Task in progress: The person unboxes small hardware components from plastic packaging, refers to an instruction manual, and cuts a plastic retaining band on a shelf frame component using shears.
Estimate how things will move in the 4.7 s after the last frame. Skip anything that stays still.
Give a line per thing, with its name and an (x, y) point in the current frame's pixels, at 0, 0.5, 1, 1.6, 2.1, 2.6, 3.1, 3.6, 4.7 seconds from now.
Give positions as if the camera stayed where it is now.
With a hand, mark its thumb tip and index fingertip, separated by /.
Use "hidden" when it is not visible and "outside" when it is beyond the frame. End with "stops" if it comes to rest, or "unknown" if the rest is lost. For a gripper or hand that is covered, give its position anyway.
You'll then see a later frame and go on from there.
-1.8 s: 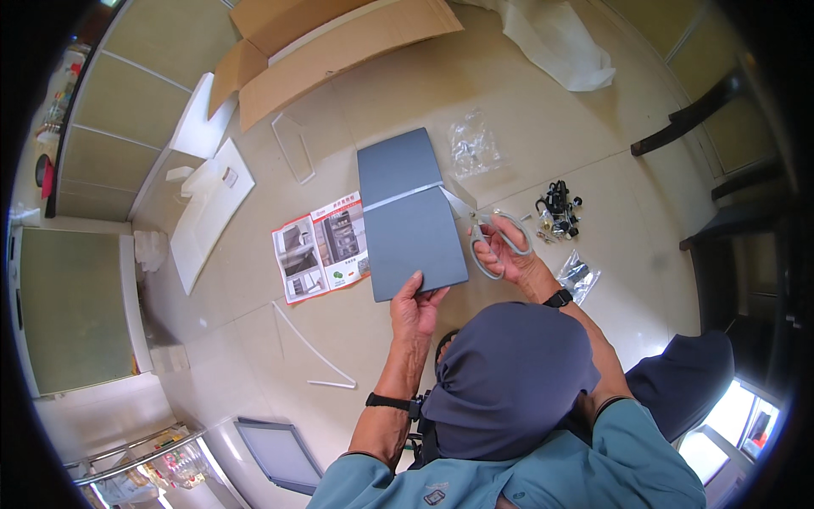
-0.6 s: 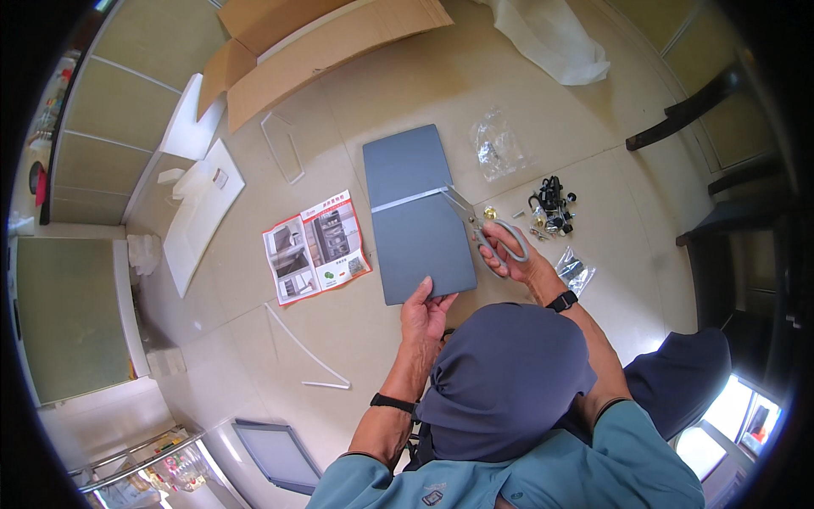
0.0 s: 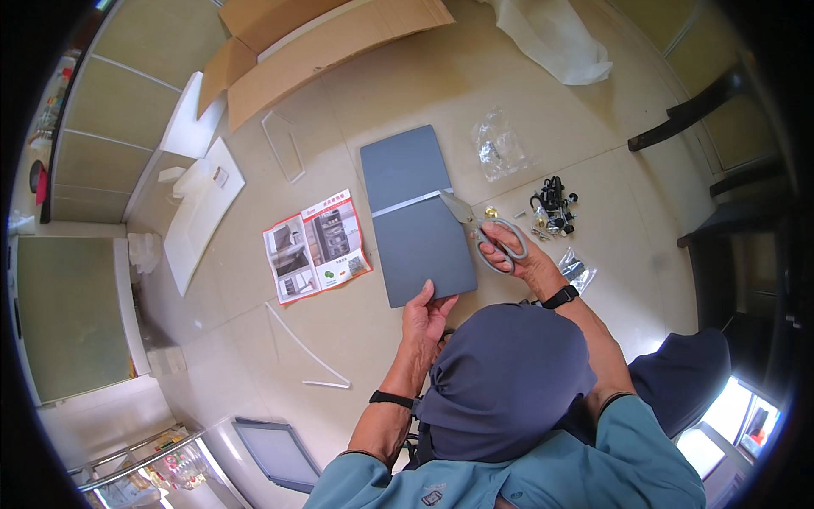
gray-handled shears: (481, 230) (480, 233) (477, 238) (492, 197) (476, 237) (457, 267) (439, 294) stops
gray panel with ribbed face: (416, 216) (414, 219) (414, 220) (416, 219) (401, 221) (393, 218) (400, 224) (402, 213) (401, 191)
white plastic retaining band: (410, 202) (409, 206) (409, 209) (411, 206) (397, 202) (391, 190) (399, 199) (384, 195) (364, 217)
left hand: (429, 281)/(435, 277) (424, 283)/(430, 279) (425, 286)/(431, 281) (423, 284)/(430, 280) (404, 288)/(406, 279) (394, 277)/(389, 260) (398, 290)/(395, 272) (390, 279)/(393, 263) (410, 274)/(427, 282)
right hand: (487, 223)/(478, 239) (483, 228)/(478, 243) (478, 233)/(471, 248) (491, 204)/(495, 217) (485, 252)/(493, 231) (456, 270)/(455, 255) (444, 191)/(450, 183) (442, 214)/(439, 215) (392, 233)/(408, 241)

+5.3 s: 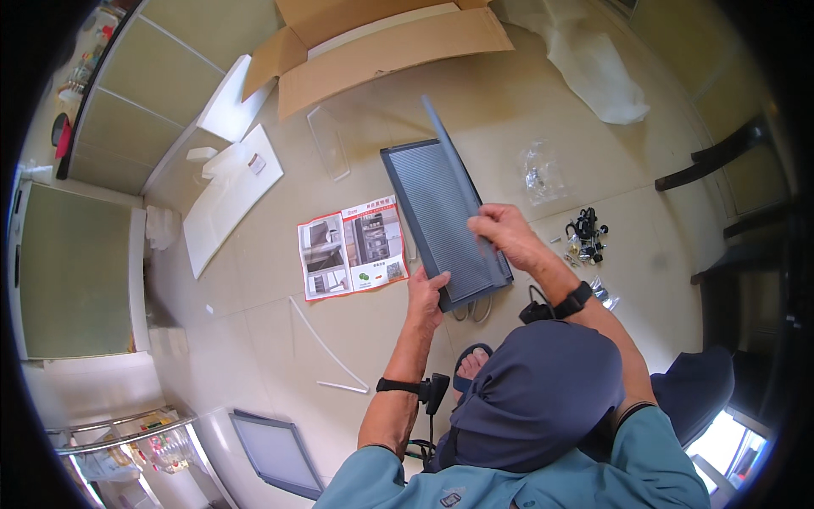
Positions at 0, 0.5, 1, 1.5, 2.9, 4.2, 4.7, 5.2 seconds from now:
gray panel with ribbed face: (443, 224) (441, 220) (441, 220) (440, 221) (441, 220) (452, 205) (450, 207) (453, 223)
gray rectangular frame: (466, 204) (499, 190) (504, 186) (508, 182) (489, 194) (450, 210) (450, 211) (453, 223)
left hand: (445, 267)/(445, 256) (442, 274)/(439, 261) (440, 271)/(437, 259) (438, 271)/(435, 260) (440, 271)/(438, 259) (449, 283)/(443, 245) (455, 274)/(448, 250) (450, 290)/(444, 260)
right hand: (468, 225)/(476, 234) (528, 214)/(527, 223) (538, 204)/(534, 217) (540, 201)/(536, 214) (511, 212)/(513, 226) (438, 247)/(453, 257) (445, 261)/(457, 264) (473, 230)/(482, 236)

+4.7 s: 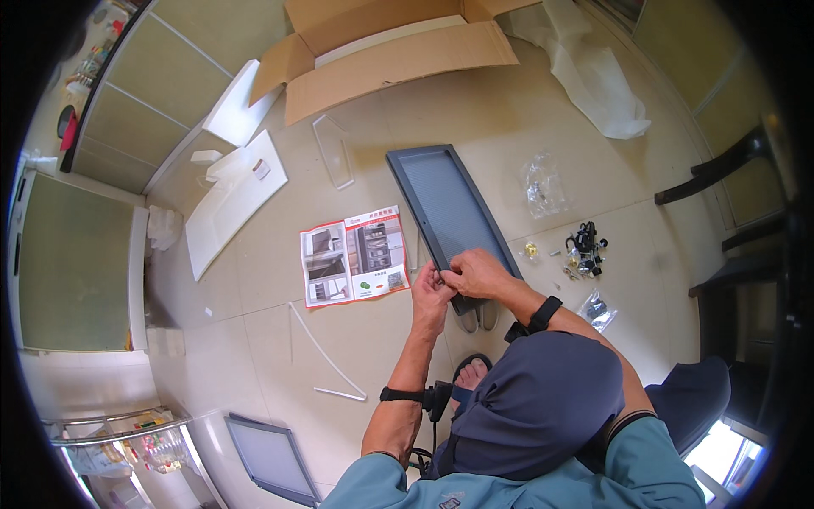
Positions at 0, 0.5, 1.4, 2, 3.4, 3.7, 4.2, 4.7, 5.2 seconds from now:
gray panel with ribbed face: (452, 219) (454, 235) (463, 247) (458, 243) (485, 294) (477, 295) (458, 219) (448, 244) (448, 249)
gray rectangular frame: (452, 223) (454, 235) (462, 247) (457, 243) hidden hidden (457, 222) (447, 244) (445, 249)
left hand: (455, 286)/(449, 261) (450, 301)/(445, 271) (443, 285)/(439, 267) (451, 275)/(435, 252) (425, 265)/(412, 255) (414, 267)/(408, 254) (431, 254)/(416, 243) (421, 257)/(418, 247) (420, 260)/(419, 250)
right hand: (446, 272)/(458, 276) (474, 242)/(483, 249) (502, 245)/(492, 244) (493, 251)/(494, 241) (522, 256)/(529, 236) (519, 261)/(524, 240) (494, 247)/(501, 228) (498, 232)/(489, 243) (499, 241)/(497, 259)

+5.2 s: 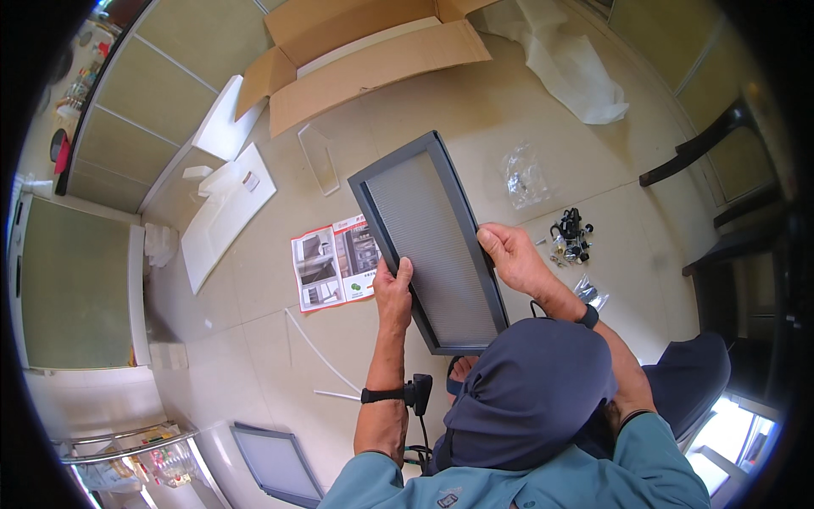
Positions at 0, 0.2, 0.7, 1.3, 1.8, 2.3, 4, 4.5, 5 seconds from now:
gray panel with ribbed face: (431, 244) (430, 247) (421, 244) (425, 238) (427, 238) (427, 237) (453, 222) stops
gray rectangular frame: (429, 244) (427, 247) (420, 244) (424, 238) (426, 239) (426, 237) (397, 264) (379, 270) (370, 290)
left hand: (406, 257)/(405, 247) (406, 259)/(405, 248) (392, 256)/(394, 249) (394, 252)/(395, 247) (398, 254)/(394, 246) (400, 251)/(391, 239) (404, 236)/(416, 230) (399, 234)/(409, 228) (406, 236)/(401, 229)
right hand: (478, 232)/(479, 250) (474, 238)/(479, 254) (467, 262)/(458, 260) (478, 259)/(479, 264) (481, 255)/(479, 259) (479, 261)/(475, 256) (493, 244)/(499, 237) (493, 237)/(497, 231) (495, 230)/(491, 231)

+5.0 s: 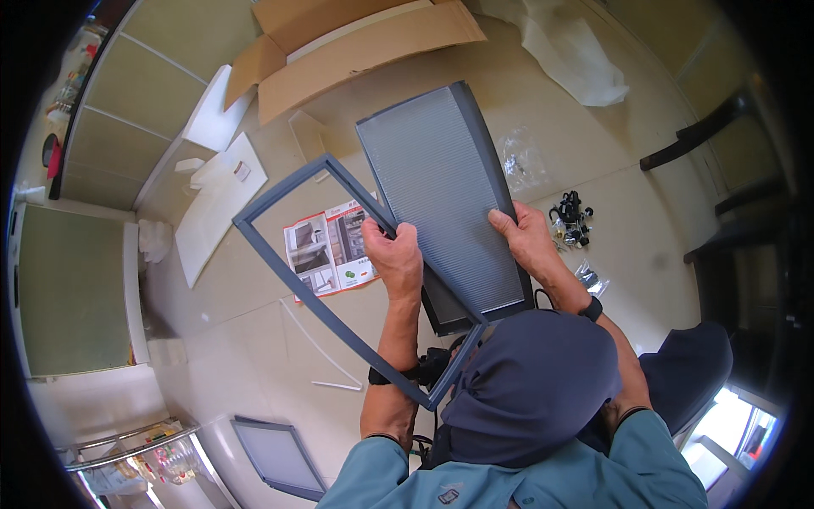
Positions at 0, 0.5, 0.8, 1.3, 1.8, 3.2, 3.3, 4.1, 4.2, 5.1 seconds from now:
gray panel with ribbed face: (445, 207) (443, 211) (448, 209) (449, 210) (448, 220) (438, 219) (439, 220) (419, 221) stops
gray rectangular frame: (364, 277) (368, 282) (370, 278) (372, 276) (382, 257) (435, 219) (438, 220) (418, 221) (415, 220) (416, 226)
left hand: (400, 221)/(394, 213) (402, 221)/(390, 209) (407, 220)/(394, 208) (407, 220)/(396, 209) (398, 215)/(387, 207) (391, 196)/(380, 197) (390, 198)/(377, 197) (375, 206)/(385, 210) (373, 209)/(380, 210) (377, 250)/(365, 225)
right hand: (492, 213)/(488, 213) (500, 206)/(489, 212) (502, 206)/(492, 210) (504, 208)/(496, 214) (495, 219)/(493, 230) (480, 207)/(477, 221) (481, 206)/(476, 223) (465, 237)/(465, 242) (465, 244)/(467, 242) (477, 247)/(486, 234)

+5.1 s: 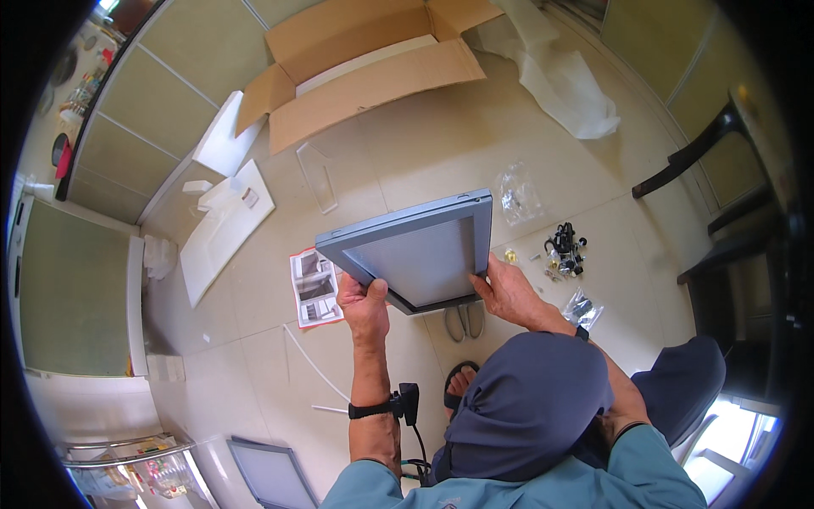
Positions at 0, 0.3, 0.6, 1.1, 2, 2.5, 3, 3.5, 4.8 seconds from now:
gray panel with ribbed face: (417, 253) (418, 259) (421, 273) (427, 269) (447, 266) (443, 268) (445, 267) (437, 263) (430, 249)
gray rectangular frame: (417, 258) (418, 264) (421, 278) (428, 276) (448, 274) (444, 275) (445, 275) (438, 271) (430, 249)
left hand: (382, 280)/(370, 256) (393, 290)/(378, 266) (396, 291)/(381, 272) (401, 288)/(390, 271) (401, 289)/(398, 276) (385, 282)/(369, 246) (368, 285)/(367, 250) (351, 279)/(355, 250) (343, 209)/(347, 205)
right hand: (475, 278)/(483, 266) (477, 284)/(486, 270) (477, 290)/(481, 275) (480, 284)/(484, 270) (503, 270)/(497, 244) (506, 272)/(506, 253) (503, 267)/(504, 247) (495, 263)/(498, 249) (493, 273)/(492, 257)

